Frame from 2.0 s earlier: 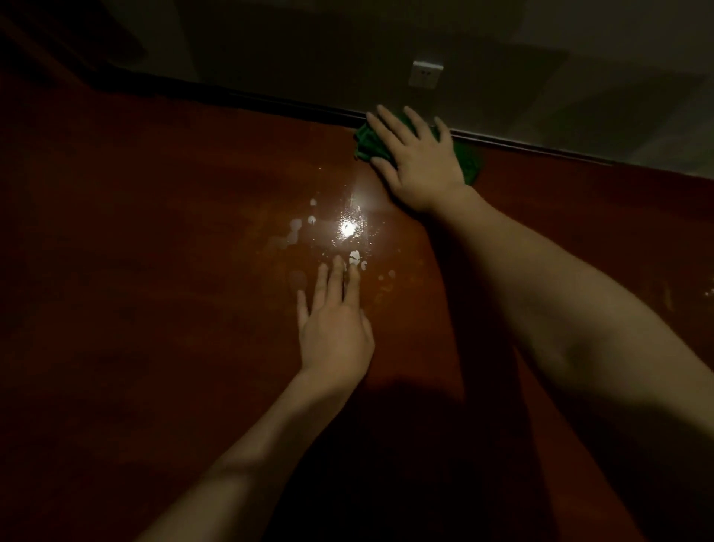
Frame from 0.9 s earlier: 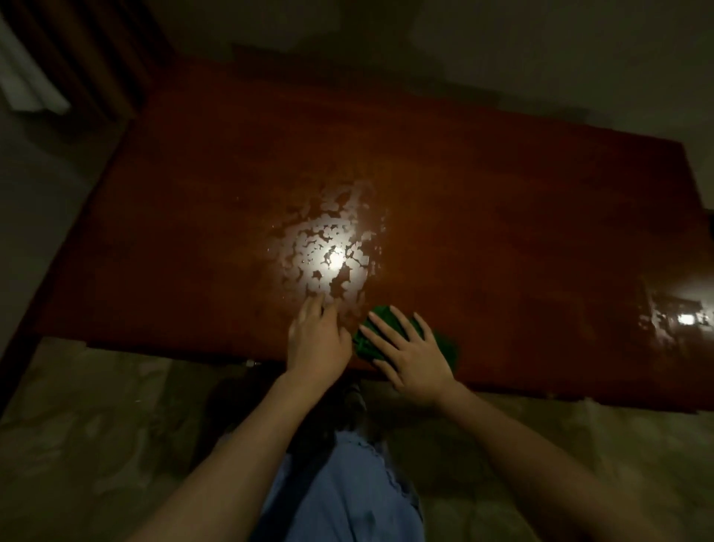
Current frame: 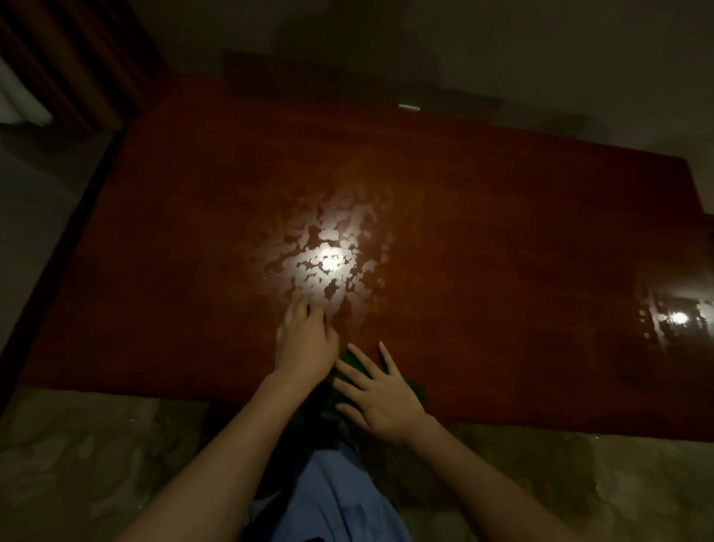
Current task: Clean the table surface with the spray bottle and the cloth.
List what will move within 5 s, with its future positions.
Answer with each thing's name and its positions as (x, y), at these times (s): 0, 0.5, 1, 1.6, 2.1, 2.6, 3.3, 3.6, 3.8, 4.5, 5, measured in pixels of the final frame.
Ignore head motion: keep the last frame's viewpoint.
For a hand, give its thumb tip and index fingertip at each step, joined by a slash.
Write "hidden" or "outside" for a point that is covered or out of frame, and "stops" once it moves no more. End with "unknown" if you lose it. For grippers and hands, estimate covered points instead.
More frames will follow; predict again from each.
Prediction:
green cloth: (374, 388) (376, 219) (375, 140) (340, 127) (316, 261) (294, 362) (273, 254) (289, 183) (294, 145) (265, 106) (217, 215)
left hand: (330, 320)/(321, 293) (342, 218)/(334, 196) (331, 202)/(316, 174) (324, 202)/(315, 173) (267, 276)/(259, 246) (199, 357)/(196, 323) (210, 257)/(208, 231) (230, 194)/(225, 173) (234, 174)/(224, 151) (215, 174)/(215, 148) (133, 248)/(125, 218)
right hand: (337, 398)/(334, 382) (352, 221)/(344, 202) (354, 134)/(349, 113) (313, 130)/(311, 105) (286, 276)/(281, 243) (259, 375)/(259, 335) (240, 264)/(240, 233) (260, 189)/(261, 163) (266, 150)/(267, 125) (235, 110)/(234, 85) (183, 227)/(182, 195)

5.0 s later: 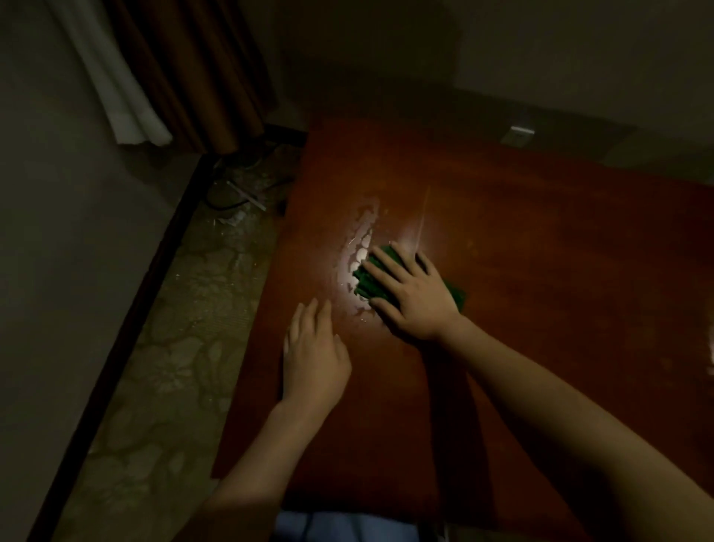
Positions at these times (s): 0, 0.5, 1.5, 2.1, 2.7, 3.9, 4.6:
green cloth: (405, 285) (373, 459) (374, 246) (387, 134) (330, 226) (282, 338) (368, 133)
left hand: (333, 328)/(320, 290) (278, 434)/(269, 384) (313, 264)/(301, 235) (338, 243)/(313, 222) (275, 270)/(256, 244) (218, 341)/(212, 310) (289, 253)/(271, 230)
right hand: (369, 297)/(365, 258) (336, 477)/(329, 425) (345, 252)/(342, 221) (360, 123)/(367, 98) (292, 233)/(293, 198) (248, 358)/(239, 323) (342, 118)/(357, 95)

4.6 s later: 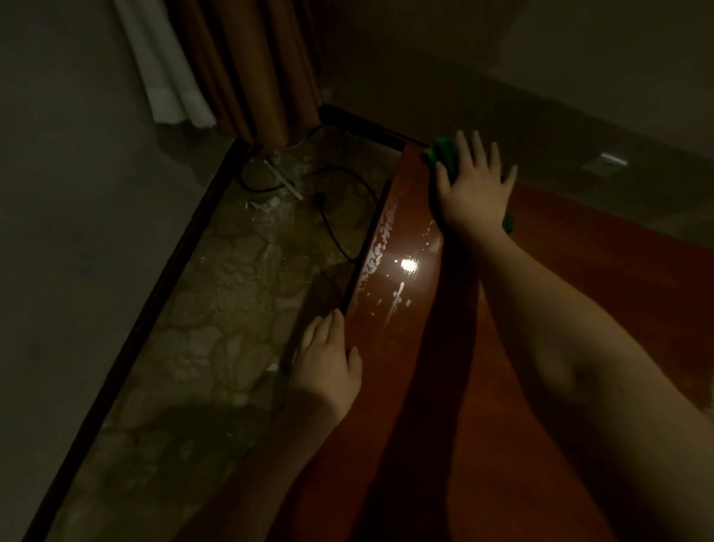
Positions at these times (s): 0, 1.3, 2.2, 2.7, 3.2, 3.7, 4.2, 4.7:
green cloth: (465, 184) outside outside outside outside outside outside outside
left hand: (353, 337)/(332, 298) outside outside outside outside outside outside outside
right hand: (438, 163)/(460, 133) outside/(301, 507) outside outside outside outside outside outside

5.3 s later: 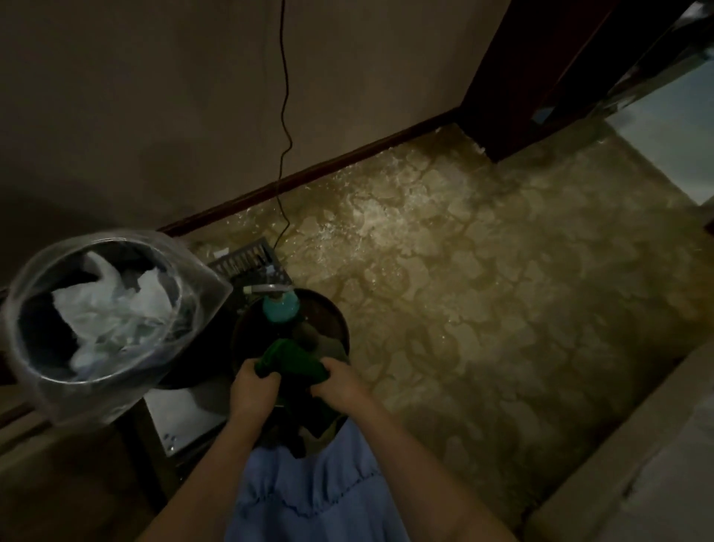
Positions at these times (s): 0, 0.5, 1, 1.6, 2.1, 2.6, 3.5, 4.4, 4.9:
green cloth: (292, 367) (270, 360) (277, 363) (288, 372) (288, 372) hidden hidden hidden hidden
gray cloth: (322, 346) (322, 346) (315, 334) (288, 284) (266, 204) outside hidden hidden hidden
left hand: (272, 377)/(269, 371) (252, 372)/(248, 368) (267, 378)/(265, 371) (258, 288)/(262, 278) (225, 209)/(242, 216) outside unknown
right hand: (309, 390)/(304, 383) (294, 375)/(292, 363) (314, 344)/(325, 326) (292, 302)/(304, 290) (239, 195)/(263, 170) outside unknown

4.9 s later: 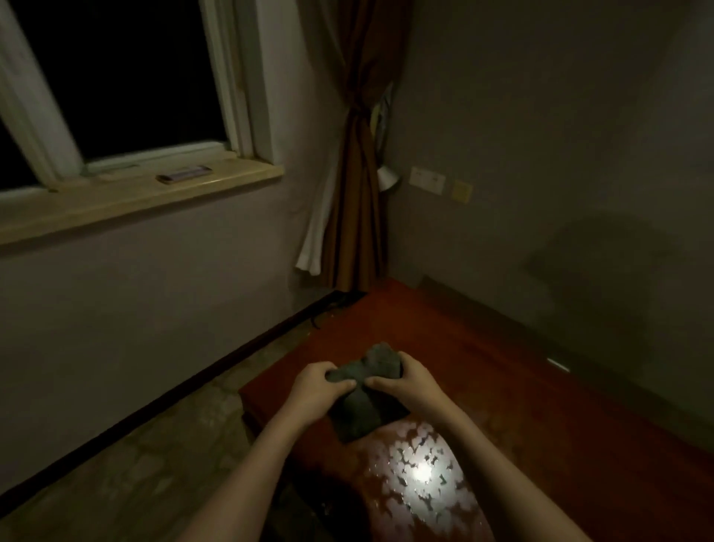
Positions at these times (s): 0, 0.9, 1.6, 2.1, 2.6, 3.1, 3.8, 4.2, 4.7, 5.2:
gray cloth: (366, 393) (400, 324) (409, 327) (378, 306) (392, 295) (413, 310) (389, 306) (392, 321) (350, 343) (345, 330)
left hand: (356, 377)/(348, 381) (378, 319)/(380, 313) (358, 312)/(343, 304) (357, 317)/(346, 321) (358, 317)/(346, 319) (357, 316)/(346, 318) (357, 314)/(348, 317) (338, 314)/(334, 305) (321, 341)/(310, 345) (320, 343)/(310, 346)
right hand: (366, 379)/(377, 363) (412, 313)/(421, 301) (400, 309)/(425, 313) (365, 291)/(378, 285) (383, 281)/(397, 275) (405, 295)/(422, 292) (378, 293)/(391, 285) (381, 307)/(392, 298) (336, 337)/(343, 325) (330, 320)/(340, 309)

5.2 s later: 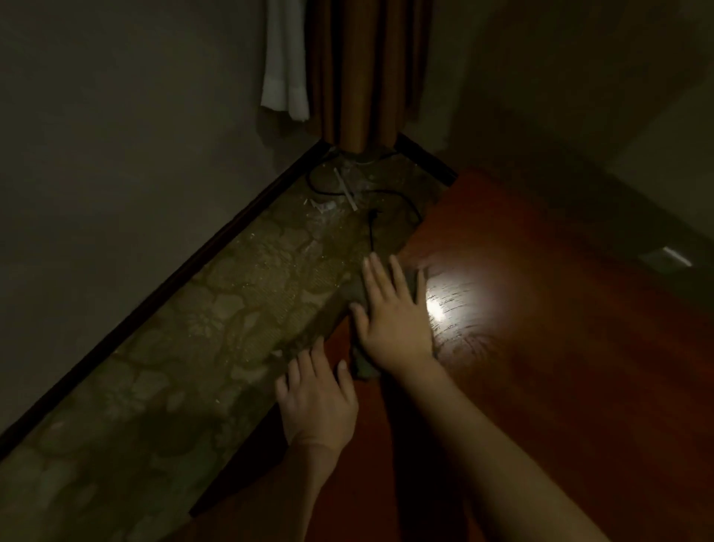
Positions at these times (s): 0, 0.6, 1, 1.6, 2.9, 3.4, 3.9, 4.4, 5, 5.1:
gray cloth: (385, 322) (398, 337) (434, 375) (395, 447) (344, 502) outside (363, 512) (504, 415) (544, 376) (517, 349)
left hand: (339, 365)/(316, 351) (339, 364)/(319, 346) (244, 420)/(237, 411) (254, 423)/(264, 429) (169, 457)/(180, 450) (235, 445)/(251, 404) (334, 452)/(332, 394) (385, 434)/(374, 381) (414, 388)/(402, 343) (431, 361)/(416, 315)
right hand: (353, 304)/(368, 264) (373, 310)/(396, 271) (414, 346)/(440, 306) (365, 426)/(376, 376) (316, 474)/(345, 419) outside/(295, 529) (332, 482)/(355, 427) (491, 384)/(529, 356) (528, 344)/(561, 318) (502, 316)/(531, 287)

